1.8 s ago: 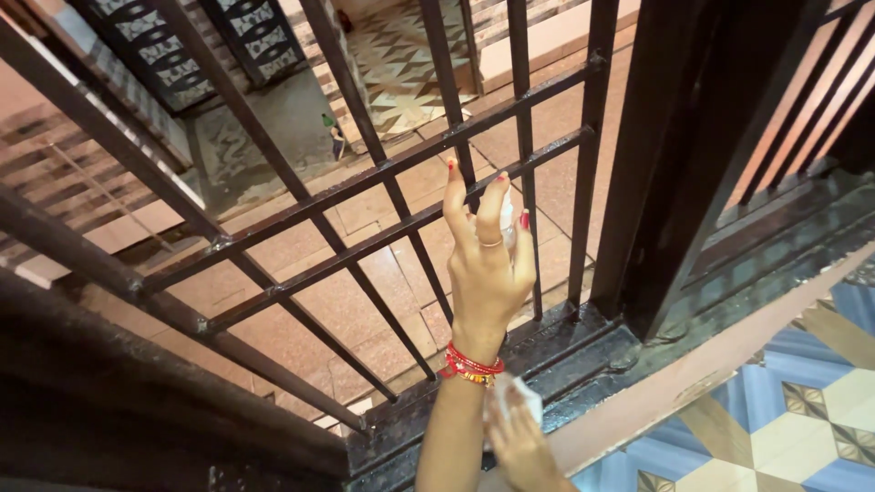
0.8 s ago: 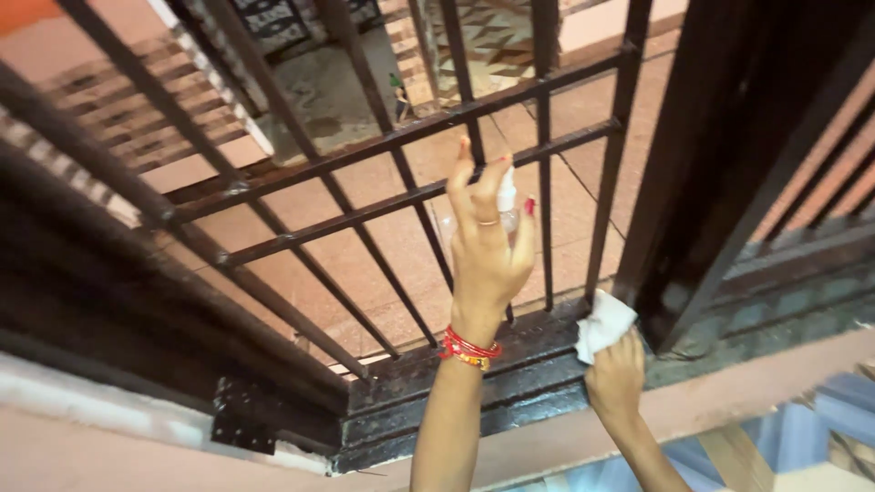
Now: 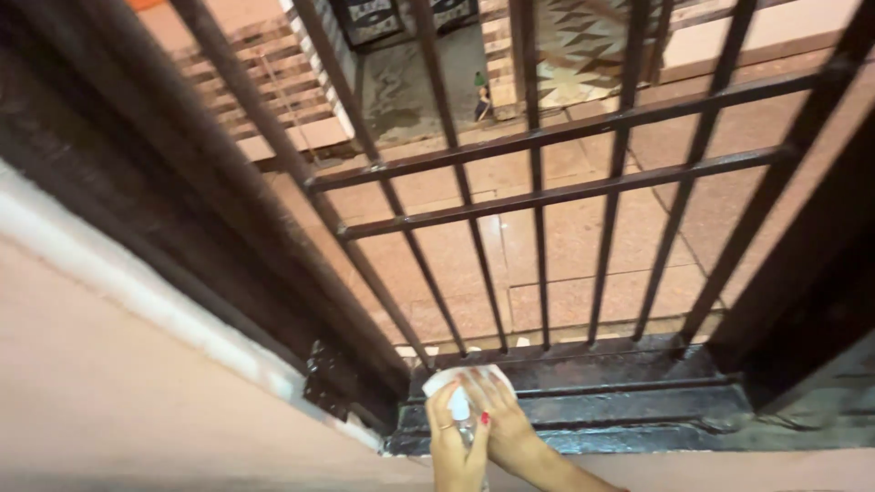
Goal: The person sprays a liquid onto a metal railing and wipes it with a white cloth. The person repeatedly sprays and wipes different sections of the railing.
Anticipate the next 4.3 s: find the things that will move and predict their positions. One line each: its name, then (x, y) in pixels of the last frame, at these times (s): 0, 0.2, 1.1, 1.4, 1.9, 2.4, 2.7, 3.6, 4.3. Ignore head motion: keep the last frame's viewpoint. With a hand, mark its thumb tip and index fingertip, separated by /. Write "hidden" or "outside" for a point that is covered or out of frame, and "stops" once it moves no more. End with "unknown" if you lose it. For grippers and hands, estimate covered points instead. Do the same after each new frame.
small clear spray bottle: (466, 429) (426, 442) (443, 422) (412, 435) (400, 440) (394, 439) (395, 438) (325, 456) (376, 436)
white cloth: (465, 381) (446, 378) (568, 383) (543, 325) (486, 353) (413, 270) (433, 325) (323, 266) (408, 380)
left hand: (484, 412)/(455, 382) (444, 421)/(410, 395) (462, 410)/(435, 381) (435, 417)/(403, 389) (420, 425)/(388, 400) (415, 423)/(383, 399) (417, 426)/(383, 402) (360, 431)/(307, 421) (403, 422)/(360, 392)
right hand: (468, 427)/(461, 390) (440, 422)/(430, 378) (574, 406)/(569, 383) (519, 362)/(517, 335) (487, 386)/(478, 362) (415, 311)/(397, 298) (425, 356)/(413, 336) (324, 315)/(311, 277) (406, 424)/(398, 395)

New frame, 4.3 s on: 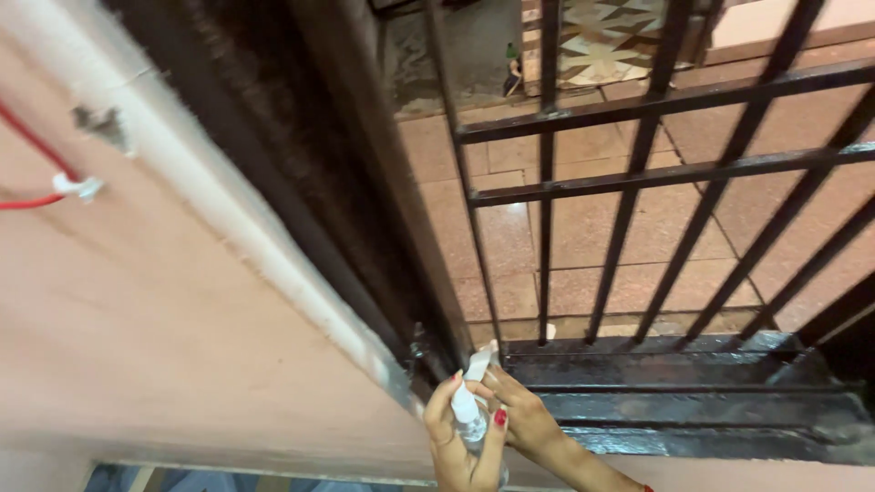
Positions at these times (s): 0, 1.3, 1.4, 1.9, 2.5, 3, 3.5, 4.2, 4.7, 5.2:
small clear spray bottle: (473, 429) (619, 417) (619, 419) (660, 423) (644, 423) (659, 435) (705, 379) (557, 275) (509, 322) (551, 306)
white cloth: (481, 366) outside outside (809, 243) (804, 334) outside (866, 274) outside (515, 189) outside
left hand: (500, 414)/(454, 379) (648, 409)/(605, 361) (647, 407)/(602, 361) (689, 415)/(643, 367) (671, 408)/(627, 373) (688, 417)/(644, 381) (728, 370)/(696, 323) (578, 248)/(535, 202) (533, 294)/(472, 261) (580, 295)/(542, 252)
right hand: (479, 413)/(471, 382) outside outside (793, 243)/(813, 224) (820, 349)/(819, 319) outside (847, 275)/(857, 263) (843, 193)/(860, 170) (517, 219)/(494, 191) outside

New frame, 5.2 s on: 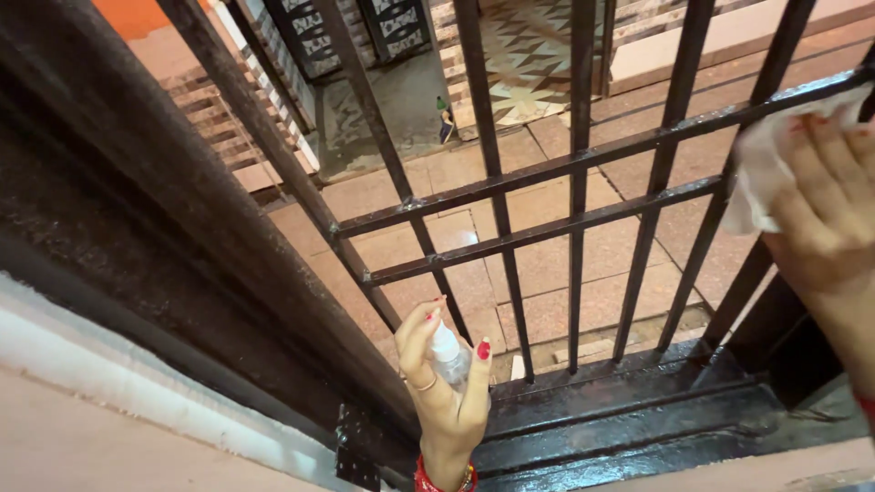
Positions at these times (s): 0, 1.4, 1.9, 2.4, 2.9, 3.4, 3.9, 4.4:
small clear spray bottle: (454, 365) (484, 429) (466, 446) (429, 480) (423, 488) (438, 491) (520, 447) (598, 282)
white cloth: (779, 164) (524, 371) (436, 299) (472, 396) (388, 312) (438, 378) (624, 324) (624, 231)
left hand: (484, 346)/(433, 318) (504, 406)/(454, 378) (485, 418)/(429, 396) (457, 445)/(400, 428) (454, 456)/(390, 443) (466, 464)/(408, 443) (546, 427)/(497, 399) (620, 265)/(592, 222)
right hand: (732, 180)/(747, 142) (544, 404)/(514, 370) (467, 328)/(434, 299) (488, 416)/(454, 377) (383, 332)/(386, 300) (438, 398)/(449, 348) (612, 353)/(624, 321) (617, 222)/(610, 218)

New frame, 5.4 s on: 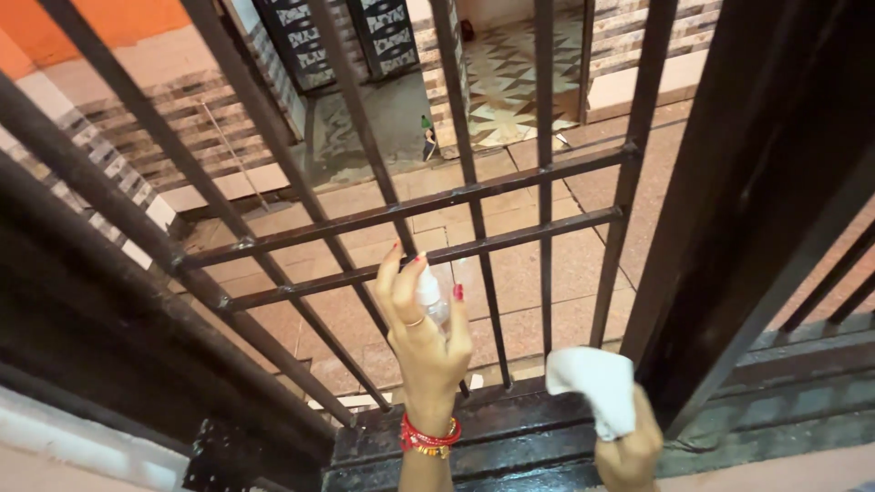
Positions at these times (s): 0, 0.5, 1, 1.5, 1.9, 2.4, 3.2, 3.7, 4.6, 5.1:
small clear spray bottle: (435, 309) (434, 309) (434, 311) (421, 310) (415, 316) (414, 311) (417, 314) (426, 325) (400, 490) outside
white cloth: (596, 383) (540, 291) (544, 368) (670, 238) (609, 248) (588, 360) (572, 376) (543, 421) (561, 419) (443, 441)
left hand: (455, 289)/(418, 258) (454, 290)/(415, 260) (453, 295)/(414, 265) (441, 293)/(401, 266) (436, 297)/(395, 271) (439, 293)/(396, 265) (443, 298)/(401, 269) (448, 305)/(408, 275) (417, 472)/(386, 444) outside/(391, 472)
right hand: (598, 409)/(590, 380) (544, 316)/(536, 297) (551, 377)/(546, 362) (608, 274)/(608, 252) (582, 246)/(595, 247) (583, 375)/(586, 355) (561, 410)/(561, 389) (534, 463)/(527, 439) (561, 444)/(521, 412) (448, 467)/(414, 427)

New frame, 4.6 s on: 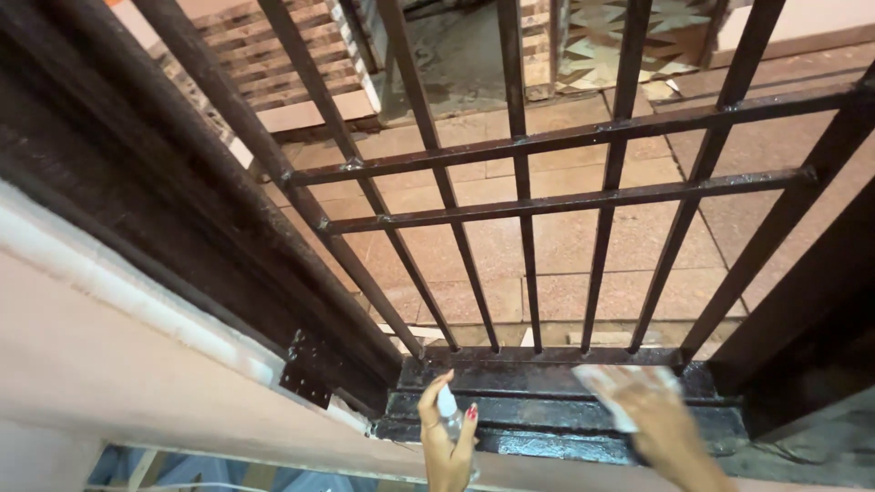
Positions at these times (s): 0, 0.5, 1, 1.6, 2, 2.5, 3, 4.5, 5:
small clear spray bottle: (454, 425) (455, 450) (460, 461) (510, 462) (576, 478) (608, 490) (604, 479) (559, 481) (509, 473)
white cloth: (625, 388) (498, 389) (525, 389) (693, 405) outside (729, 359) (691, 407) (663, 373) (628, 391)
left hand: (471, 412)/(444, 381) (478, 436)/(446, 407) (484, 448)/(451, 423) (536, 451)/(506, 420) (610, 468)/(579, 433) (634, 478)/(612, 455) (622, 458)/(625, 451) (579, 454)/(573, 434) (539, 458)/(516, 427)
right hand: (621, 412)/(582, 374) (499, 413)/(471, 371) (495, 414)/(497, 370) (717, 437)/(702, 382) (856, 184)/(857, 108) (692, 381)/(697, 338) (702, 408)/(689, 379) (674, 396)/(670, 363) (599, 425)/(600, 384)

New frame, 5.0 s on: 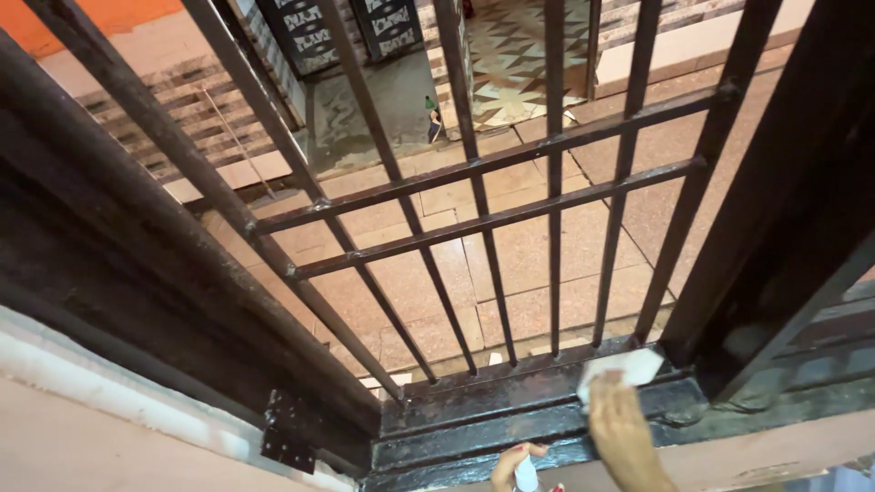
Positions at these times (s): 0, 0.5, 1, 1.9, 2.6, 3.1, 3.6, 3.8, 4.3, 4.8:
small clear spray bottle: (528, 480) (460, 490) (505, 479) (573, 481) (650, 313) (635, 236) (473, 224) (424, 245) (237, 353) (323, 311)
white cloth: (619, 373) (427, 395) (612, 371) (754, 192) (842, 68) (690, 296) (537, 165) (462, 204) (240, 255) (402, 235)
left hand: (553, 457)/(525, 432) (490, 467)/(444, 449) (535, 465)/(494, 439) (604, 473)/(565, 444) (679, 310)/(656, 254) (657, 230)/(648, 164) (491, 217)/(465, 150) (446, 231)/(401, 179) (270, 305)/(174, 305) (356, 286)/(289, 260)
right hand: (600, 412)/(593, 372) (427, 439)/(407, 409) (621, 406)/(595, 357) (715, 254)/(714, 209) (775, 170)/(774, 111) (713, 343)/(681, 320) (577, 223)/(529, 215) (509, 248)/(467, 243) (306, 309)/(267, 300) (449, 238)/(396, 249)

